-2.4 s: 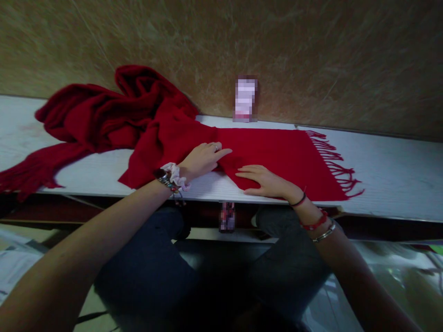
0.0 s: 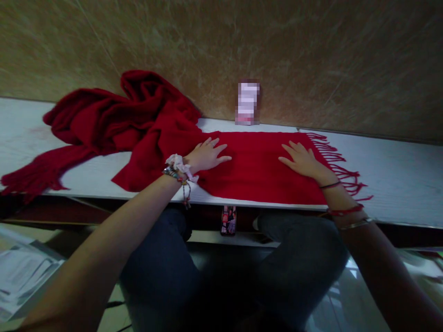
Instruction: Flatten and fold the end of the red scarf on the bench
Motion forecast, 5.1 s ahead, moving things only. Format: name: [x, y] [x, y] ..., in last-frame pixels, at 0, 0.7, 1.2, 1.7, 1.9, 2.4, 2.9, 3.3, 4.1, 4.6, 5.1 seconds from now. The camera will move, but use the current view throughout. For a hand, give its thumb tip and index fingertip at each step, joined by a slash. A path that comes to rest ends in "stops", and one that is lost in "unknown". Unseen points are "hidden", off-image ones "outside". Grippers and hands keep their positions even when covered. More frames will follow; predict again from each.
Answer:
left hand: [229, 160]/[225, 147] [238, 164]/[234, 149] unknown
right hand: [278, 160]/[281, 146] [290, 152]/[291, 145] [246, 152]/[244, 144] [303, 147]/[304, 142] [272, 140]/[274, 131] [248, 144]/[246, 137] unknown

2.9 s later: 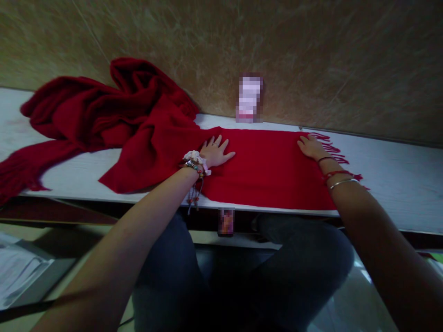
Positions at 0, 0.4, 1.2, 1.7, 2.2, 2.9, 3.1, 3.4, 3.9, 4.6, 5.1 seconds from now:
red fringed scarf: [237, 153] [236, 153] [239, 154] [236, 155] [236, 154] [237, 153] [236, 154] [233, 155] [227, 157] [222, 153] [220, 154]
left hand: [235, 153]/[228, 141] [235, 153]/[227, 141] [237, 162]/[234, 148] [234, 168]/[232, 154] [236, 174]/[236, 160] unknown

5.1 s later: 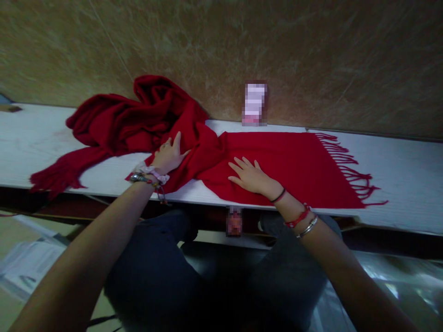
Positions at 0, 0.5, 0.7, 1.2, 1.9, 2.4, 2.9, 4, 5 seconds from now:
red fringed scarf: [227, 155] [225, 157] [224, 157] [223, 157] [224, 156] [223, 157] [219, 158] [210, 150] [224, 162]

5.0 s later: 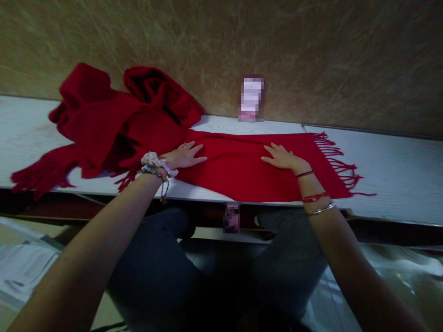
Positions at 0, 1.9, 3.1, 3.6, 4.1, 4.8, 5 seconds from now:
red fringed scarf: [221, 159] [224, 162] [227, 161] [227, 160] [226, 155] [224, 149] [223, 149]
left hand: [205, 158]/[202, 146] [217, 143]/[208, 134] [220, 141]/[211, 132] [216, 140]/[211, 133] [218, 151]/[217, 141] [211, 157]/[213, 154] [208, 168]/[212, 157]
right hand: [260, 158]/[264, 148] [300, 139]/[303, 133] [311, 138]/[311, 134] [267, 152]/[263, 143] unknown

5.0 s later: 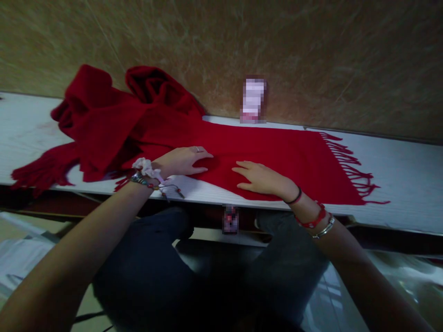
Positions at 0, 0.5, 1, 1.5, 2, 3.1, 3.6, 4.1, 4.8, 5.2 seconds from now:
red fringed scarf: [223, 149] [222, 150] [222, 145] [222, 145] [224, 143] [217, 147] [215, 160] [217, 158] [214, 162] [211, 159]
left hand: [208, 168]/[212, 158] [201, 169]/[213, 159] [203, 152]/[211, 143] [206, 154]/[212, 146] [213, 163]/[220, 153] [169, 140]/[176, 127] [164, 170]/[173, 175] [166, 175]/[174, 181] [186, 173]/[185, 169] [177, 180]/[186, 171]
right hand: [237, 186]/[231, 170] [234, 181]/[235, 183] [242, 168]/[224, 163] [239, 171]/[231, 167] [243, 166]/[238, 161] [250, 155]/[248, 157] [242, 175]/[236, 174] [252, 171]/[254, 155] [207, 152]/[204, 141] unknown

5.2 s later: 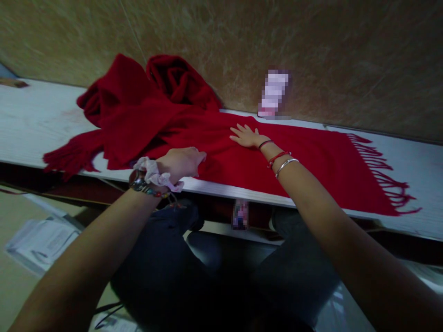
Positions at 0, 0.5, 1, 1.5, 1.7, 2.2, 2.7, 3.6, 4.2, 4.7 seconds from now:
red fringed scarf: [228, 152] [226, 151] [228, 151] [232, 149] [233, 148] [232, 151] [241, 149] stops
left hand: [195, 172]/[204, 164] [208, 151]/[206, 148] [220, 167]/[215, 145] [225, 148]/[224, 138] [227, 150]/[224, 139] [226, 151]/[224, 139] [237, 150]/[234, 139] stops

